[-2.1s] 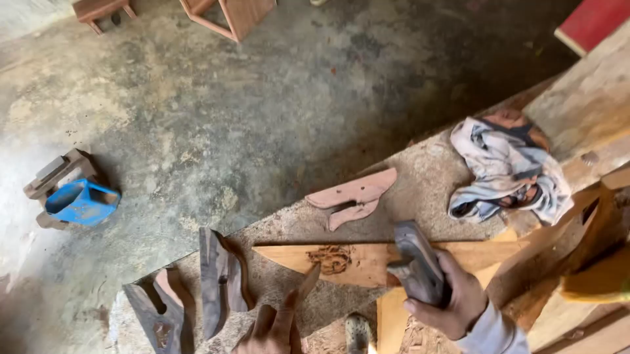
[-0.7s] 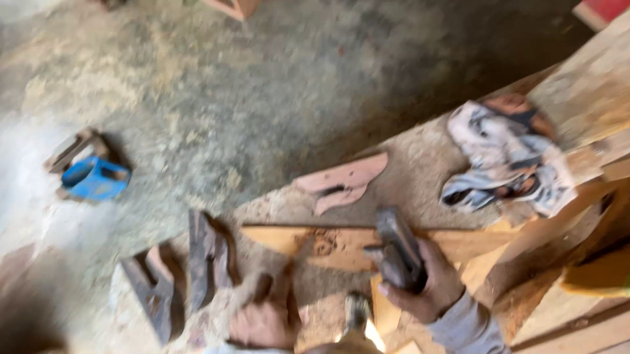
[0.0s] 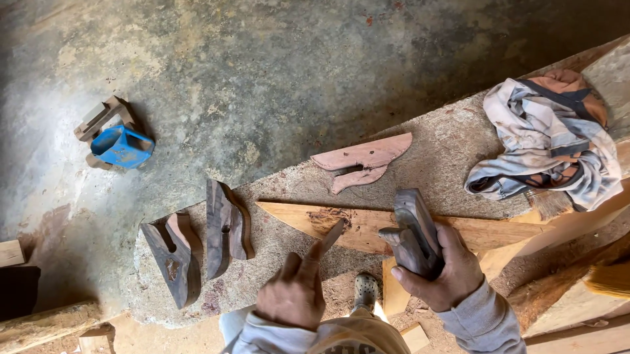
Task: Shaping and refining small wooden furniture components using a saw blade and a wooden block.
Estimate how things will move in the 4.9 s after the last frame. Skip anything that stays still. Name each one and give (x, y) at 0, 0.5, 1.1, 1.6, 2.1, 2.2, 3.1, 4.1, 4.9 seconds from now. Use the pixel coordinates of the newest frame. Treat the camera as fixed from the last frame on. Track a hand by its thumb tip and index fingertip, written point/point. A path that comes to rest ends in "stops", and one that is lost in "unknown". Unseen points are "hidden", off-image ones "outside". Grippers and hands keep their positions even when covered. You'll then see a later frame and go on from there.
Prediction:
dark carved wooden block: (415, 234) (415, 237) (416, 233) (405, 266) (402, 275) stops
long metal saw blade: (330, 238) (316, 240) (337, 254) (355, 255) (351, 268) (352, 268) (355, 260) (361, 254) (354, 252)
left hand: (309, 262)/(317, 238) (300, 262)/(308, 237) (319, 276)/(329, 251) (332, 285)/(340, 268) (312, 296)/(338, 268) (314, 294)/(339, 266) (309, 287)/(344, 254) (323, 268)/(351, 247) (315, 259)/(343, 247)
right hand: (400, 274)/(418, 223) (400, 275)/(419, 225) (401, 271)/(418, 223) (395, 292)/(396, 240) (405, 303)/(394, 277) (406, 303)/(393, 275) (401, 302)/(388, 276) stops

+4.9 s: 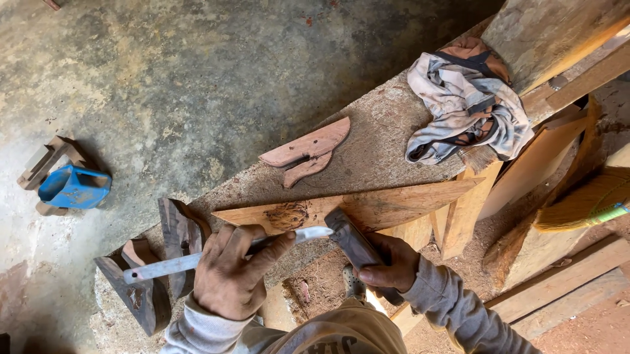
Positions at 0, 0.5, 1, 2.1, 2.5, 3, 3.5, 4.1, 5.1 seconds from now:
dark carved wooden block: (359, 252) (360, 252) (360, 251) (359, 252) (355, 254) (354, 254) (354, 252) (345, 254) (341, 255)
long metal saw blade: (303, 235) (309, 238) (302, 235) (291, 246) (314, 259) (318, 256) (309, 264) (305, 275) (301, 277)
left hand: (266, 249)/(291, 232) (271, 256)/(295, 234) (264, 247)/(286, 230) (261, 259)/(283, 239) (297, 287)/(298, 263) (300, 280)/(304, 258) (299, 289)/(298, 266) (290, 307)/(291, 271) (287, 322)/(287, 278)
right hand: (365, 278)/(352, 259) (365, 279)/(352, 259) (364, 278)/(353, 258) (364, 281)/(358, 264) (357, 285)/(350, 259) (356, 284)/(348, 254) (353, 293)/(347, 253) (334, 294)/(343, 248) (326, 290)/(343, 250)

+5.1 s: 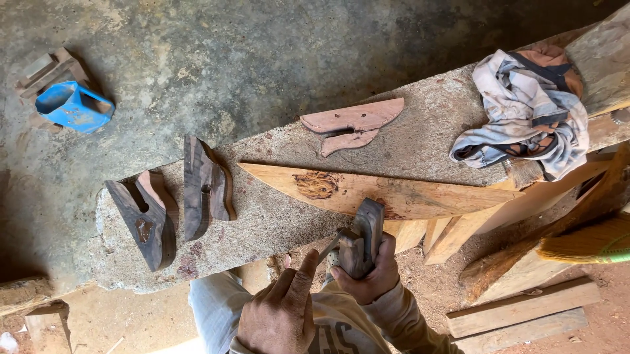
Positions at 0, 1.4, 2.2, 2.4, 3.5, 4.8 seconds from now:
dark carved wooden block: (362, 239) (371, 243) (461, 229) (460, 230) (457, 230) (452, 231)
long metal saw blade: (325, 252) (342, 245) (299, 213) (290, 202) (310, 181) (323, 171)
left hand: (302, 293)/(311, 250) (308, 277)/(329, 247) (275, 240)/(287, 215) (273, 224)/(282, 202) (289, 202)/(300, 179) (313, 190)/(311, 176)
right hand: (339, 270)/(365, 235) (357, 278)/(364, 239) (438, 269)/(464, 208) (437, 270)/(458, 213) (429, 269)/(455, 215) (434, 271)/(449, 219)

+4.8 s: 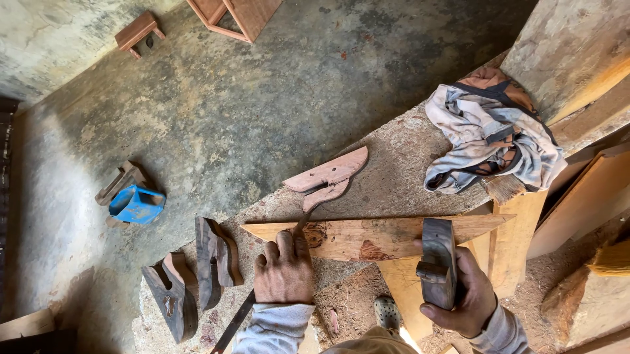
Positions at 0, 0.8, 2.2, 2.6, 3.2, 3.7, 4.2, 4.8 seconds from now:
dark carved wooden block: (437, 265) (440, 267) (442, 268) (441, 269) (441, 269) (441, 280) (362, 296) (340, 303)
long metal saw blade: (300, 225) (304, 225) (306, 218) (307, 217) (308, 214) (320, 240) (297, 308) (290, 309)
left hand: (294, 245)/(290, 232) (295, 241)/(293, 228) (299, 238)/(296, 228) (300, 238)/(297, 223) (303, 237)/(298, 225) (299, 270)/(308, 239) (292, 328)/(289, 306) (288, 324)/(282, 303)
right hand: (426, 310)/(432, 252) (430, 313)/(435, 246) (430, 315)/(437, 252) (428, 316)/(438, 253) (429, 316)/(437, 255) (432, 329)/(435, 262) (365, 331)/(345, 287) (339, 327)/(330, 293)

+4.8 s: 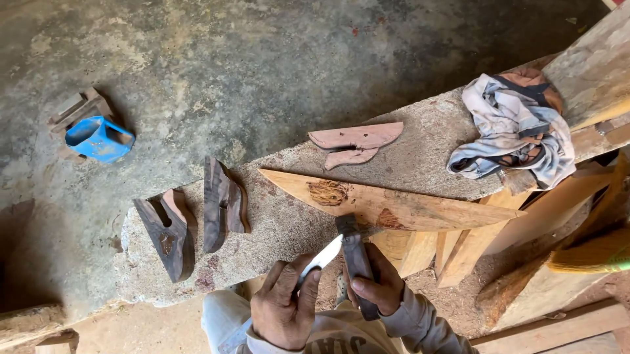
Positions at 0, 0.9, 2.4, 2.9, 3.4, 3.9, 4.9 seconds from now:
dark carved wooden block: (357, 264) (351, 261) (351, 255) (349, 254) (348, 254) (350, 256) (356, 282)
long metal saw blade: (320, 261) (320, 261) (321, 257) (313, 258) (318, 262) (321, 266) (300, 298)
left hand: (316, 275)/(312, 254) (313, 277)/(305, 260) (311, 273)/(307, 257) (297, 276)/(299, 257) (298, 297)/(310, 266) (303, 298)/(313, 271) (285, 329)/(290, 308)
right hand: (357, 284)/(346, 254) (350, 286)/(344, 256) (347, 288)/(345, 250) (346, 289)/(343, 246) (346, 289)/(343, 248) (346, 291)/(343, 248) (347, 285)/(377, 258)

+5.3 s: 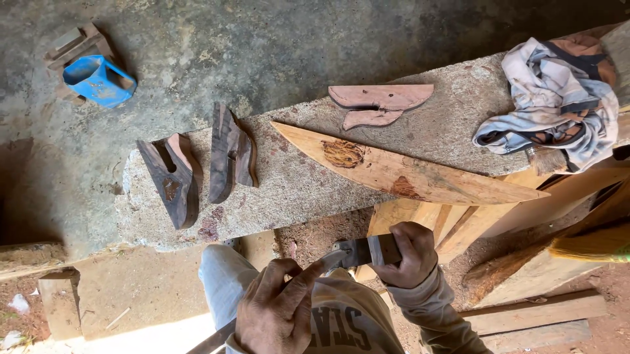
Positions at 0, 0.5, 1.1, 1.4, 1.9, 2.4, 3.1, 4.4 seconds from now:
dark carved wooden block: (369, 252) (373, 255) (374, 256) (375, 255) (382, 252) (387, 243) (383, 243) (377, 237)
long metal saw blade: (329, 262) (330, 265) (336, 275) (335, 269) (338, 271) (344, 273) (345, 272) (351, 259)
left hand: (306, 286)/(322, 263) (304, 290)/(323, 266) (306, 297)/(328, 279) (307, 296)/(325, 274) (304, 288)/(330, 274) (328, 290)/(332, 278) (324, 285)/(331, 278) (334, 274)/(334, 254)
right hand: (371, 246)/(395, 225) (374, 246)/(399, 231) (379, 250)/(402, 235) (374, 249)/(407, 234) (369, 249)/(415, 232) (361, 272)/(393, 228) (361, 272)/(389, 239) (353, 279)/(374, 228)

